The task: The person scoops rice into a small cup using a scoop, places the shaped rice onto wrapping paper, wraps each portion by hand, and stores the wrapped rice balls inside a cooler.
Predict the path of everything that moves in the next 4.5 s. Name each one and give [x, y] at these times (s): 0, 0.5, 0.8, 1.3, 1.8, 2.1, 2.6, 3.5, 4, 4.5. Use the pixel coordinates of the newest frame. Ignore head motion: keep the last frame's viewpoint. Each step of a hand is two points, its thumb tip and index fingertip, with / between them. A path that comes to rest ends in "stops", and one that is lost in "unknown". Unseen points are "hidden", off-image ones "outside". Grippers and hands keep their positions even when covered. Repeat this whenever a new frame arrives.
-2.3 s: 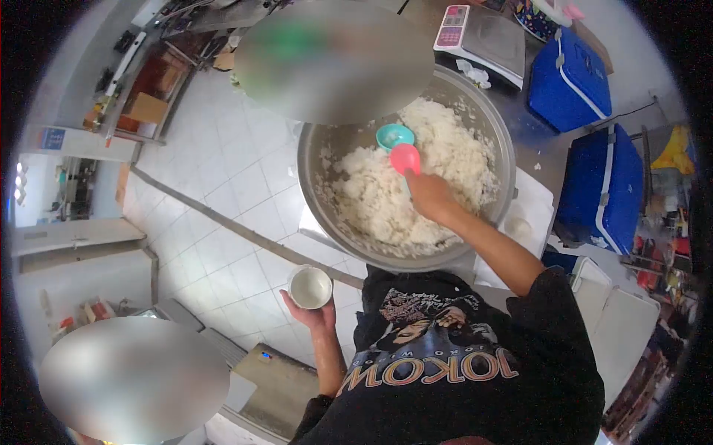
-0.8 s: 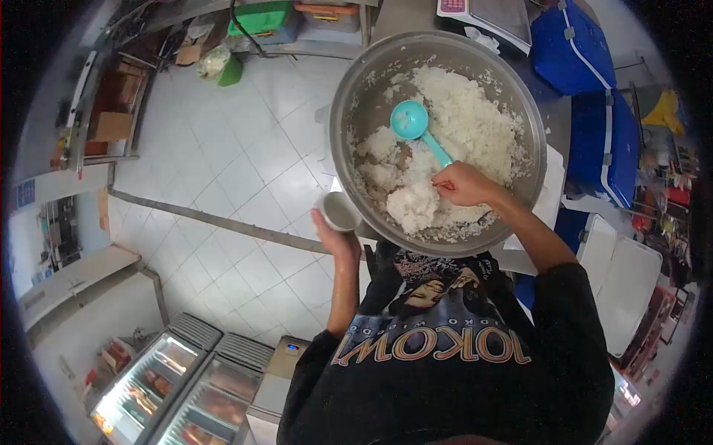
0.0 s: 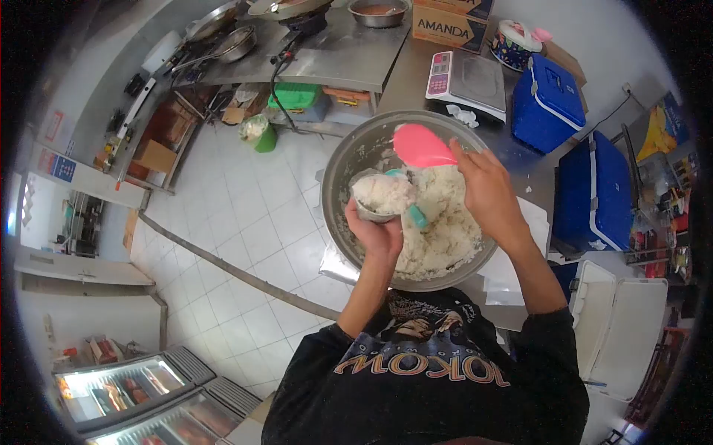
pink rice paddle: [426, 149] [407, 186] [411, 185] [395, 187] [415, 196] [397, 196] [429, 231] [428, 215] stops
small cup: [377, 197] [382, 204] [375, 196] [389, 198] [385, 197] [389, 199] [369, 192] [363, 201] [369, 213] [523, 257]
molded rice portion: [384, 192] [384, 201] [378, 193] [388, 196] [385, 194] [386, 198] [369, 187] [363, 197] [369, 210] [522, 258]
left hand: [353, 195]/[370, 174] [371, 204]/[371, 188] [355, 198]/[357, 182] [367, 195]/[375, 180] [364, 191]/[380, 178] [366, 193]/[379, 180] [344, 197]/[354, 177] [337, 202]/[350, 182] [345, 209]/[362, 191] [491, 232]/[512, 236]
right hand: [465, 180]/[446, 150] [432, 204]/[425, 201] [436, 204]/[430, 199] [431, 203]/[422, 198] [443, 206]/[436, 203] [422, 205]/[417, 201] [447, 225]/[447, 225] [468, 203]/[470, 182] [461, 205]/[462, 165] [524, 279]/[535, 214]

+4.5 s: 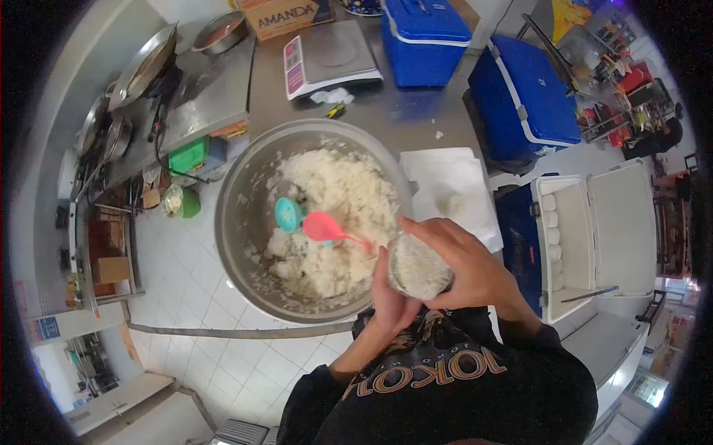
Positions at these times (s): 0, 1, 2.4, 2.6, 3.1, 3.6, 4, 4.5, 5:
small cup: [419, 267] [417, 128] stops
rice ball with white wrapping paper: [451, 205] [463, 207] [449, 223] [456, 219] [457, 216] [461, 217] [461, 230] [460, 229] [455, 229]
molded rice portion: [420, 267] [417, 126] stops
left hand: [373, 248]/[409, 231] [444, 247]/[442, 245] [422, 235]/[414, 228] [433, 216]/[422, 204] [437, 213]/[431, 205] [449, 242]/[451, 239] [444, 249]/[448, 245] stops
right hand: [427, 295]/[405, 218] [490, 240]/[493, 231] [458, 229]/[457, 208] [461, 223]/[461, 198] [460, 228]/[463, 196] [464, 218]/[463, 214] [486, 224]/[482, 221] [485, 219]/[483, 216] [475, 229]/[473, 226]

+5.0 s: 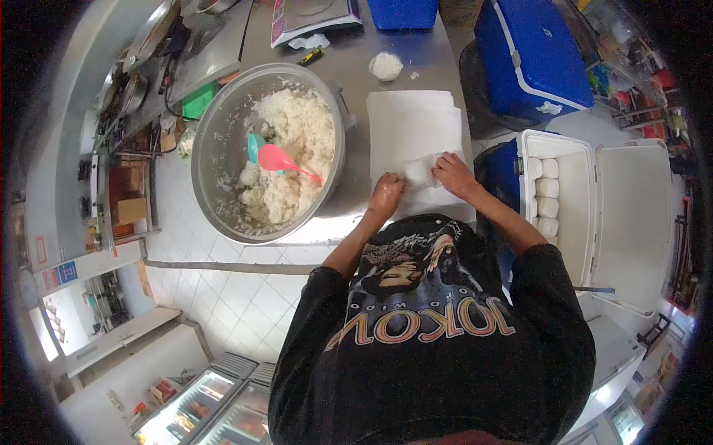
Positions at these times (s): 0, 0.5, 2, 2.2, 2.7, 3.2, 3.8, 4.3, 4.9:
rice ball with white wrapping paper: [418, 172] [419, 174] [428, 172] [437, 166] [508, 205] [477, 169] [462, 151] [549, 171] [549, 192]
white wrapping paper sheet: hidden hidden hidden hidden hidden hidden hidden [471, 149] [392, 196]
left hand: [401, 188]/[403, 186] [406, 195]/[403, 189] [410, 174]/[410, 172] [411, 161]/[409, 157] [461, 190]/[459, 197] [461, 148]/[464, 137] [443, 134]/[432, 125] [469, 175]/[459, 162] [389, 211]/[382, 192]
right hand: [439, 175]/[438, 172] [442, 183]/[441, 177] [446, 170]/[446, 164] [464, 168]/[467, 164] [545, 167]/[522, 171] [517, 165]/[512, 153] [483, 177]/[483, 136] [550, 174]/[555, 167] [542, 186]/[552, 193]

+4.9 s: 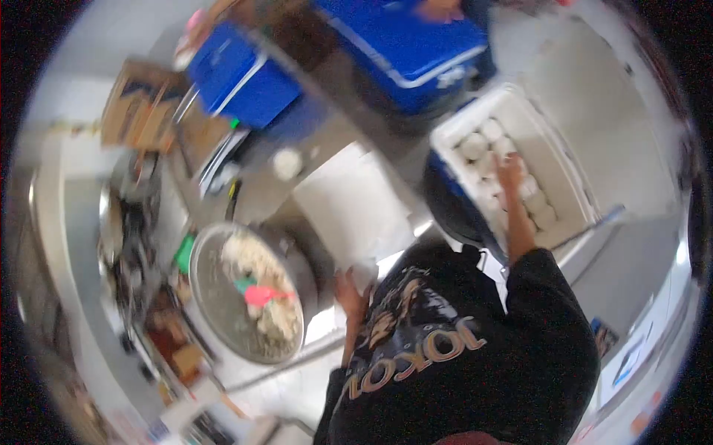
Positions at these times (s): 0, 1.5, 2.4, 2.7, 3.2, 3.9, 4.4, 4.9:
white wrapping paper sheet: [363, 269] [384, 244] [370, 244] [366, 217] [373, 218] [358, 223] [355, 220] [354, 207]
left hand: [368, 283]/[352, 272] [370, 270]/[366, 264] [339, 240]/[331, 224] [340, 177]/[334, 167] [367, 227]/[340, 212] [341, 196]/[336, 180] [375, 214]/[355, 198] [388, 192]/[364, 177]
right hand: [494, 156]/[508, 154] [380, 259]/[388, 224] [410, 246]/[402, 204] [411, 234]/[411, 223] [411, 197]/[423, 192] [414, 236]/[415, 226] [370, 167]/[376, 130] [360, 158]/[363, 122]

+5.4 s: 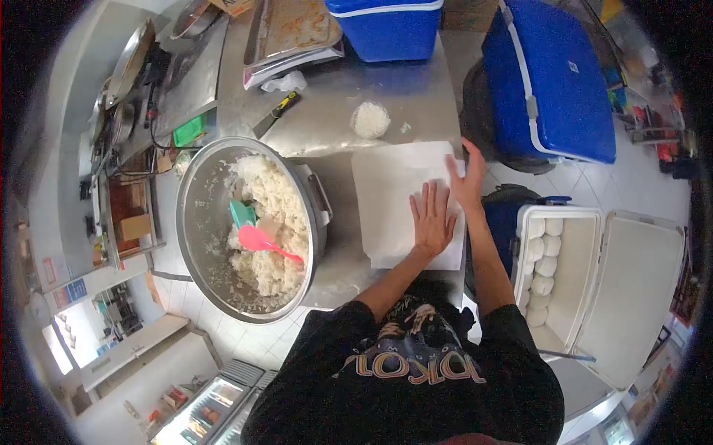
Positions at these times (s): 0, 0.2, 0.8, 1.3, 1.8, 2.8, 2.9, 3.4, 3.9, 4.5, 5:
pink rice paddle: [262, 241] [262, 241] [262, 241] [262, 241] [262, 241] [227, 237] [249, 242] [271, 268] [241, 249] [228, 238] [228, 235]
small cup: [370, 121] [367, 121] [404, 218] [403, 221] [271, 330] [240, 282] [240, 282] [245, 278] [210, 289] [214, 255] [213, 262]
molded rice portion: [370, 119] [366, 119] [404, 217] hidden hidden hidden hidden hidden hidden [405, 234] [405, 234]
left hand: [454, 216]/[443, 189] [434, 226]/[425, 201] [375, 210]/[407, 203] [422, 239]/[421, 216] [257, 358]/[243, 334] [223, 288]/[224, 278] [223, 289]/[224, 279] [230, 286]/[230, 276] [183, 304]/[185, 289] [190, 279]/[187, 258] [186, 284]/[184, 269]
right hand: [446, 157]/[460, 137] [372, 143]/[372, 99] [399, 247]/[397, 194] outside [236, 318]/[236, 300] [218, 241]/[220, 237] [229, 243]/[232, 239] [248, 272]/[254, 271] [211, 276]/[207, 274] [206, 292]/[199, 280] [207, 283]/[198, 275]

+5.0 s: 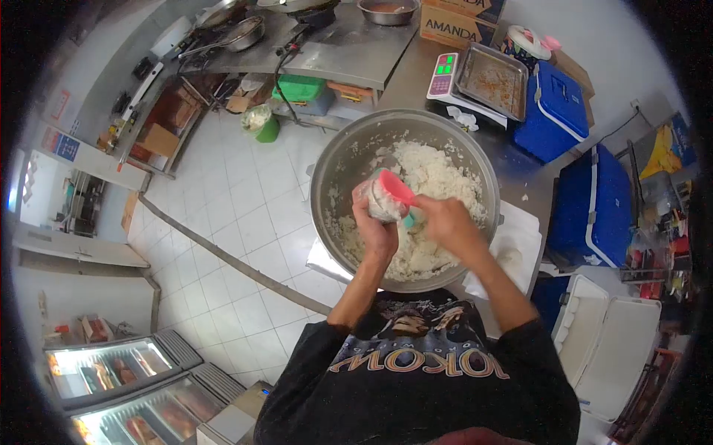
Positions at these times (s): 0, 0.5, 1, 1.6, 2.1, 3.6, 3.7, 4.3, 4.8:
pink rice paddle: [398, 189] [394, 182] [403, 177] [428, 195] stops
small cup: [384, 201] [376, 198] [360, 197] [540, 237] [511, 185] stops
white wrapping paper sheet: [513, 251] [513, 251] [513, 251] [513, 251] [509, 256] [499, 278] [504, 276] [500, 266] [506, 284]
molded rice portion: [510, 259] [510, 259] [510, 259] [510, 259] [510, 259] [510, 259] [510, 259] [507, 264] [507, 284]
left hand: [363, 198]/[371, 182] [357, 196]/[373, 179] [339, 197]/[356, 177] [516, 233]/[519, 232] [493, 285]/[493, 277] [487, 265]/[479, 269] [484, 267]/[474, 271] [500, 255]/[502, 243] [491, 290]/[494, 288]
right hand: [434, 207]/[418, 195] [427, 207]/[409, 196] [428, 192]/[423, 176] [545, 253]/[564, 204] [526, 205]/[539, 190] [528, 279]/[525, 283] [537, 278]/[539, 276] [512, 272]/[521, 251] [520, 287]/[522, 283]

